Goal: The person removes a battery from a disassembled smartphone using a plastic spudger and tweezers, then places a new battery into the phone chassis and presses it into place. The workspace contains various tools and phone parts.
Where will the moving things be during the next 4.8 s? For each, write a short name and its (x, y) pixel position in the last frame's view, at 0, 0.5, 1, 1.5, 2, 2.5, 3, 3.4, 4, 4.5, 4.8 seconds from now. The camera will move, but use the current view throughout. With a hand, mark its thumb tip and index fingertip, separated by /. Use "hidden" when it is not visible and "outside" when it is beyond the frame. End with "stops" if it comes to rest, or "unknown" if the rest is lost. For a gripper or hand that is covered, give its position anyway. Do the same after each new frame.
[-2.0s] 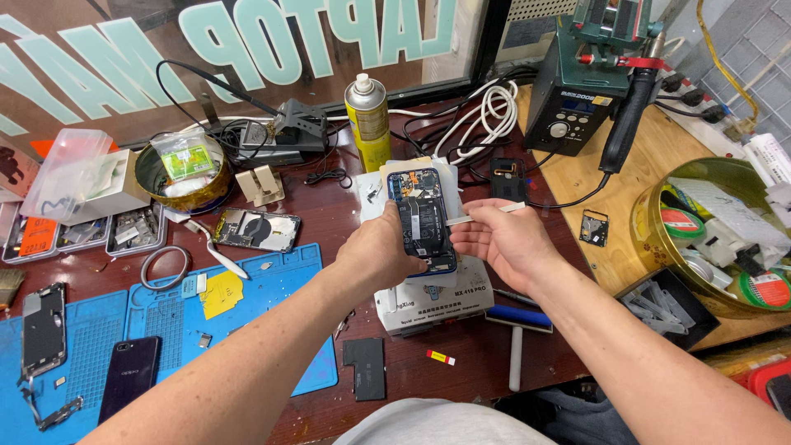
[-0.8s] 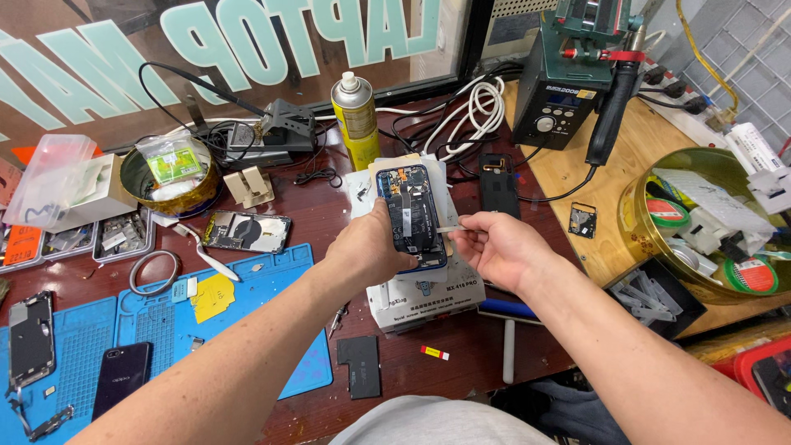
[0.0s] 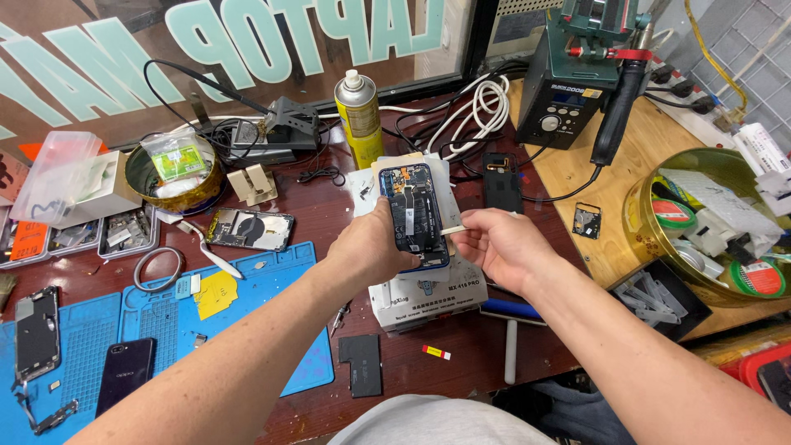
thin flat metal pry tool: (455, 230) (478, 217) (480, 217) (469, 229) (456, 229) (468, 206) (470, 205) (461, 205) stops
left hand: (415, 269)/(373, 195) (414, 268)/(373, 195) (415, 205)/(388, 193) (447, 211)/(390, 170) (442, 208)/(392, 171) (441, 209)/(391, 174) (446, 207)/(395, 173) (441, 203)/(393, 172) (443, 202)/(393, 160) (443, 200)/(392, 155) (443, 201)/(388, 148)
right hand: (468, 218)/(461, 218) (473, 214)/(468, 217) (470, 212)/(465, 214) (468, 241)/(470, 226) (465, 235)/(470, 226) (441, 227)/(445, 230) stops

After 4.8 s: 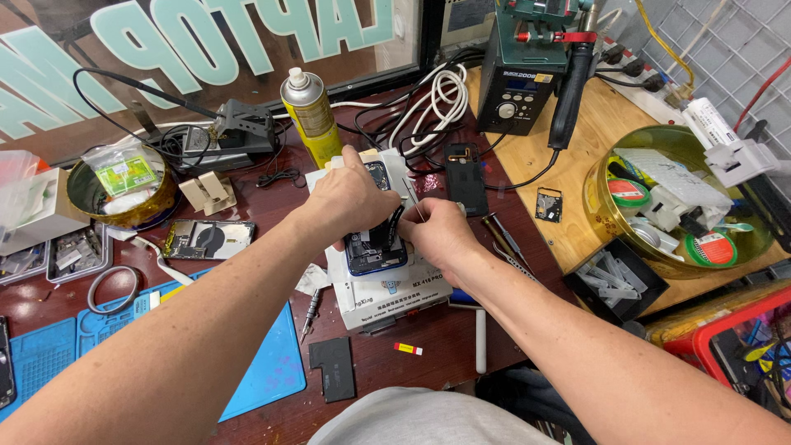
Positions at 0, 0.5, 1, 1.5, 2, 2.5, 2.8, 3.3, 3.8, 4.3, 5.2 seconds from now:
black rectangular phone battery: (378, 234) (377, 234) (375, 233) (373, 231) (372, 230) (364, 227) (360, 228) (336, 228) stops
left hand: (393, 200)/(336, 150) (393, 198)/(346, 167) (391, 197)/(346, 167) (388, 196)/(345, 167) (384, 192)/(340, 156) (381, 186)/(345, 171) (371, 187)/(336, 176) (353, 187)/(350, 197) (342, 193)/(340, 199) (332, 196)/(335, 192) (338, 187)/(333, 191)

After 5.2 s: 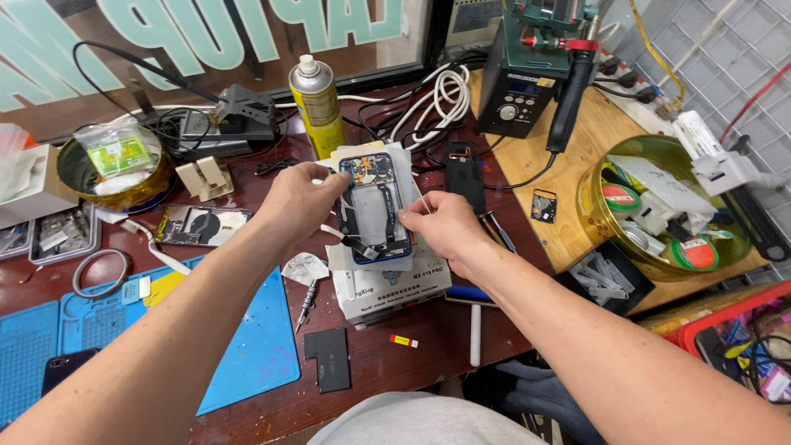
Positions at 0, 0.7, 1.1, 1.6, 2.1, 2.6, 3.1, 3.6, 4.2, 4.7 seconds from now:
black rectangular phone battery: (345, 216) (326, 225) (310, 234) (289, 239) (228, 215) (171, 197) (312, 146) (306, 184) (230, 296) (124, 440)
thin flat metal pry tool: (423, 199) (421, 200) (414, 200) (415, 198) (411, 193) (418, 187) (357, 126) (360, 157) (290, 247) (252, 305)
left hand: (349, 178)/(341, 182) (309, 208)/(324, 212) (287, 226)/(306, 224) (262, 244)/(267, 238) (203, 227)/(210, 222) (142, 211)/(148, 212) (260, 146)/(275, 159) (293, 184)/(302, 179) (223, 301)/(227, 291) (122, 444)/(120, 438)
right hand: (401, 214)/(408, 220) (399, 217)/(407, 224) (400, 221)/(410, 222) (401, 217)/(409, 219) (400, 217)/(407, 219) (406, 211)/(408, 213) (336, 163)/(338, 151) (338, 182)/(333, 177) (293, 253)/(298, 273) (281, 309)/(272, 319)

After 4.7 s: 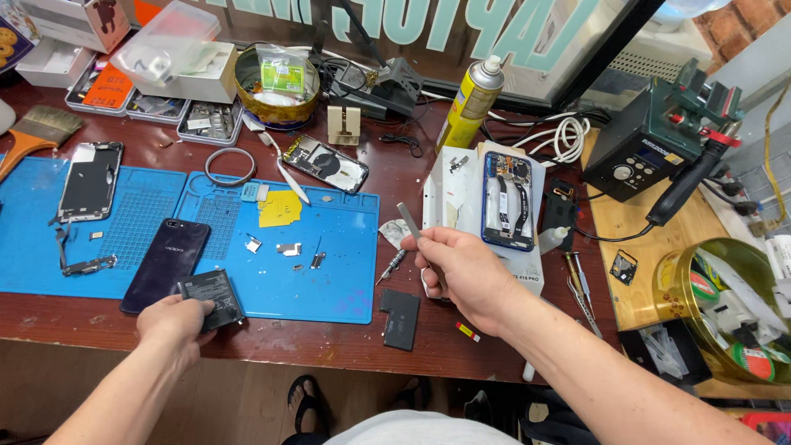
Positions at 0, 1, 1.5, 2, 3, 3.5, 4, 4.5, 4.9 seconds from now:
black rectangular phone battery: (211, 299) (225, 285) stops
thin flat metal pry tool: (412, 227) (387, 309) (405, 208) (612, 257) (782, 291) stops
left hand: (210, 302)/(209, 296) (226, 291)/(197, 276) (437, 227)/(435, 231) (542, 284)/(537, 289) (529, 259)/(523, 264) (515, 212)/(512, 221) (514, 211)/(518, 215) (516, 210)/(517, 214) (515, 206)/(509, 195)
right hand: (420, 243)/(404, 249) (414, 310)/(414, 308) (434, 253)/(429, 240) (599, 279)/(600, 274) (639, 205)/(636, 206) (549, 223)/(544, 225) (544, 211)/(549, 216) (549, 211)/(533, 207) (567, 201)/(555, 181)

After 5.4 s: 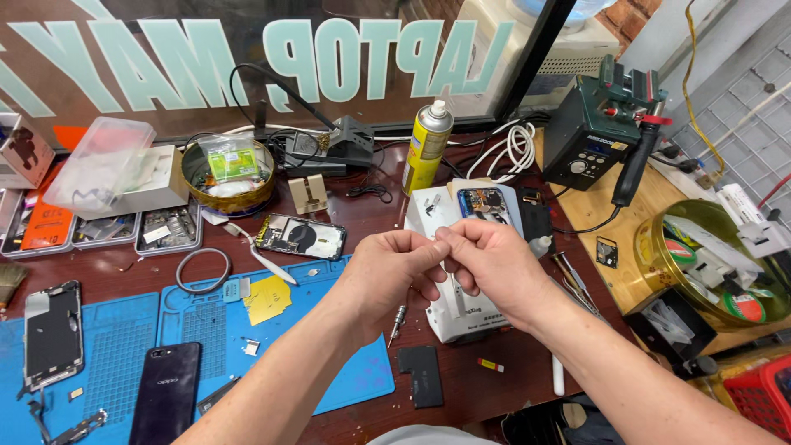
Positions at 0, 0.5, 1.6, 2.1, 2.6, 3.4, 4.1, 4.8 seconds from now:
black electric glue remover with metal rod: hidden (37, 355) (213, 285) (272, 313) (649, 365) (708, 388) (662, 357) (638, 286)
left hand: (442, 245)/(435, 261) (447, 252)/(443, 270) (224, 291)/(182, 286) (270, 302)/(262, 300) (444, 267)/(436, 261) (341, 229)/(331, 204) (407, 265)/(392, 252) (440, 266)/(439, 250)
right hand: (444, 235)/(438, 255) (449, 240)/(444, 267) (427, 250)/(423, 256) (420, 265)/(408, 267) (426, 303)/(410, 227) (488, 242)/(484, 255) (482, 263)/(465, 243) (475, 224)/(457, 212)

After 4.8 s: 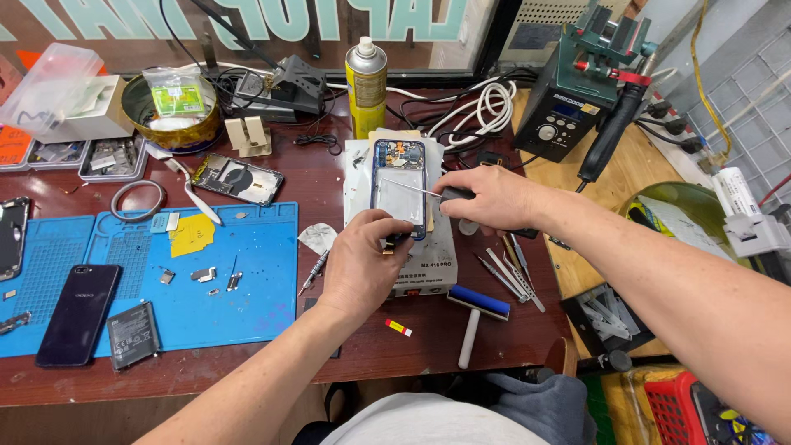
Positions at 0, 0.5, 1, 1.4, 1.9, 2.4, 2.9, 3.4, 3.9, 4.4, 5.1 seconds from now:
black electric glue remover with metal rod: (476, 203) (478, 205) (477, 209) (477, 217) (469, 220) (473, 219) (475, 224) (476, 231) (483, 242) (477, 225) (480, 210)
right hand: (448, 210)/(435, 199) (450, 216)/(432, 202) (448, 221)/(435, 203) (448, 232)/(426, 203) (442, 228)/(420, 199) (446, 229)/(423, 202) (450, 234)/(425, 207) (446, 238)/(418, 213) (446, 242)/(419, 215) (444, 225)/(423, 199) (450, 217)/(425, 192)

